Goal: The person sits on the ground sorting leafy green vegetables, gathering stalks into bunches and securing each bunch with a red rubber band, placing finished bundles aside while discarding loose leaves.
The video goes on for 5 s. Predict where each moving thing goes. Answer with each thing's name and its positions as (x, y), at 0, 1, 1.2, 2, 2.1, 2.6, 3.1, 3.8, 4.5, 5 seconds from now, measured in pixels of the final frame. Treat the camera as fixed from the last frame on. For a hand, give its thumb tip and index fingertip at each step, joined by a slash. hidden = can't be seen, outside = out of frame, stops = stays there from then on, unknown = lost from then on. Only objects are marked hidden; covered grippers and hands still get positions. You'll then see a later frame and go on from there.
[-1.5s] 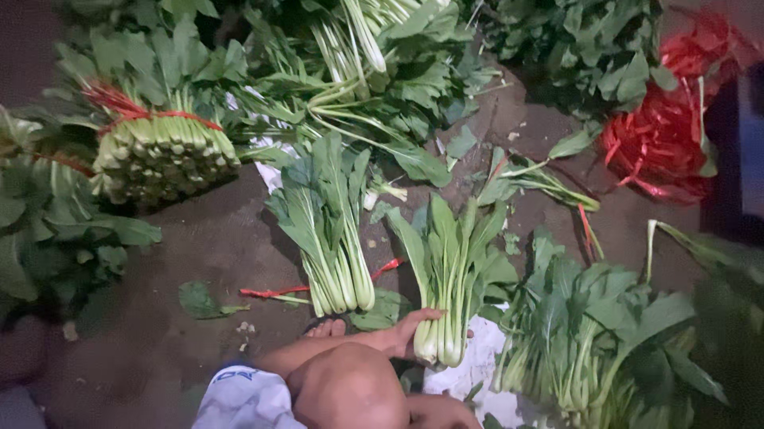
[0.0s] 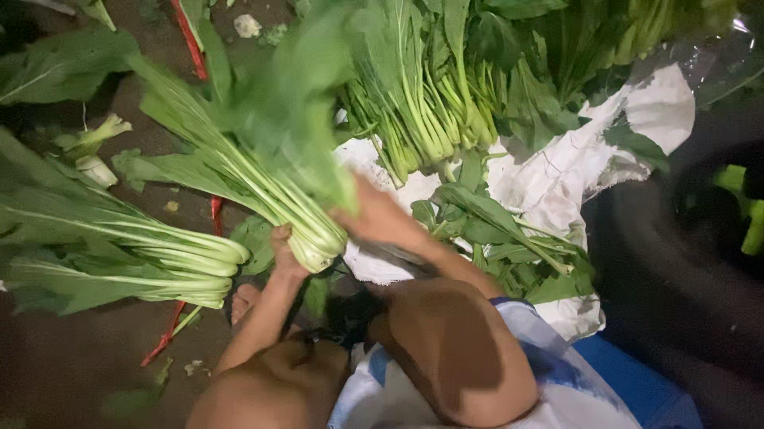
large bunch of leafy greens: (257, 179) (258, 176) (256, 177) (287, 123) (358, 154) (315, 145) (272, 86) (124, 190) (150, 188) (146, 186)
handful of leafy green stalks: hidden (416, 57) (409, 74) hidden hidden hidden hidden hidden hidden hidden
left hand: (284, 227)/(317, 205) (255, 213)/(314, 190) (246, 217)/(318, 191) (319, 198)/(313, 184) (315, 184)/(310, 170) (311, 165)/(310, 157) (312, 168)/(303, 147) (178, 207)/(212, 242) (196, 207)/(221, 251) (203, 225)/(201, 261)
right hand: (325, 206)/(342, 154) (433, 147)/(429, 117) (411, 162)/(417, 130) (345, 197)/(341, 144) (355, 187)/(351, 139) (327, 170)/(321, 145) (339, 172)/(328, 147) (193, 211)/(176, 192) (217, 201)/(225, 168) (207, 199)/(204, 153)

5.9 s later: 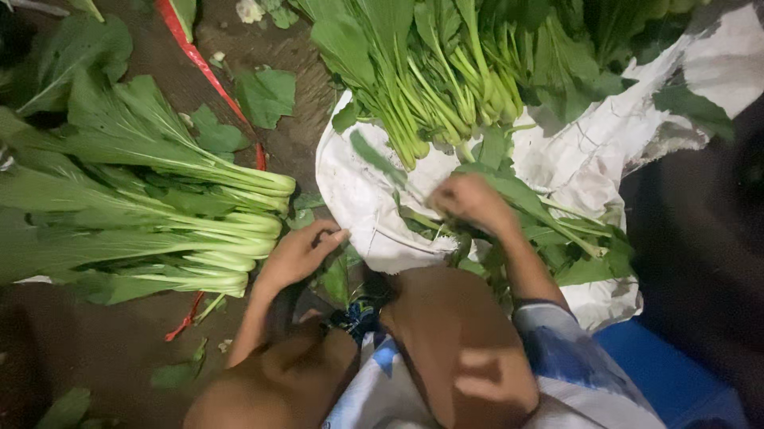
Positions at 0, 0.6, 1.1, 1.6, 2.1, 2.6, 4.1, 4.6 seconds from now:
small bunch of leafy greens: hidden (359, 107) (311, 144) (279, 136) (270, 141) (287, 157) (278, 157) (285, 160)
left hand: (342, 238)/(339, 233) (331, 209)/(343, 193) (349, 197)/(350, 186) (322, 187)/(333, 174) (323, 189)/(337, 175) (340, 190)/(360, 177) (311, 213)/(330, 197) (322, 213)/(336, 200)
right hand: (431, 196)/(432, 192) (373, 176)/(381, 154) (410, 168)/(408, 146) (451, 103)/(475, 88) (587, 100)/(567, 72) (375, 200)/(372, 203) (582, 111)/(569, 114) (353, 199)/(354, 198)

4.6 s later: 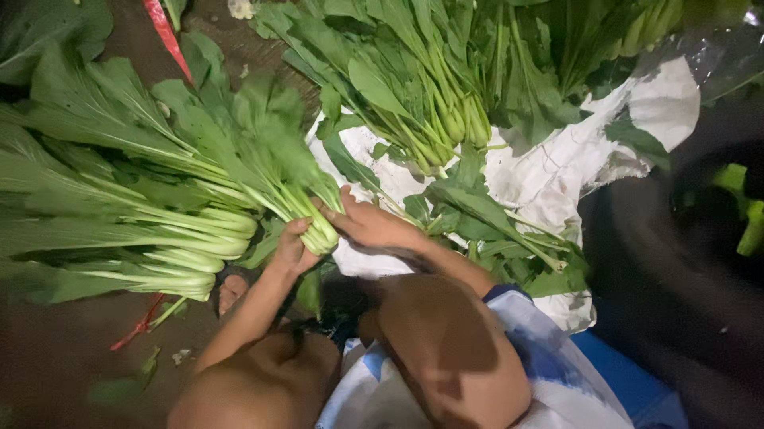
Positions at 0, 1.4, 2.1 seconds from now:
small bunch of leafy greens: (272, 167) (284, 151) (282, 167)
left hand: (306, 221)/(321, 209) (319, 200)/(346, 187) (282, 213)/(324, 191)
right hand: (338, 209)/(338, 209) (485, 180)/(473, 187) (402, 164)/(429, 143)

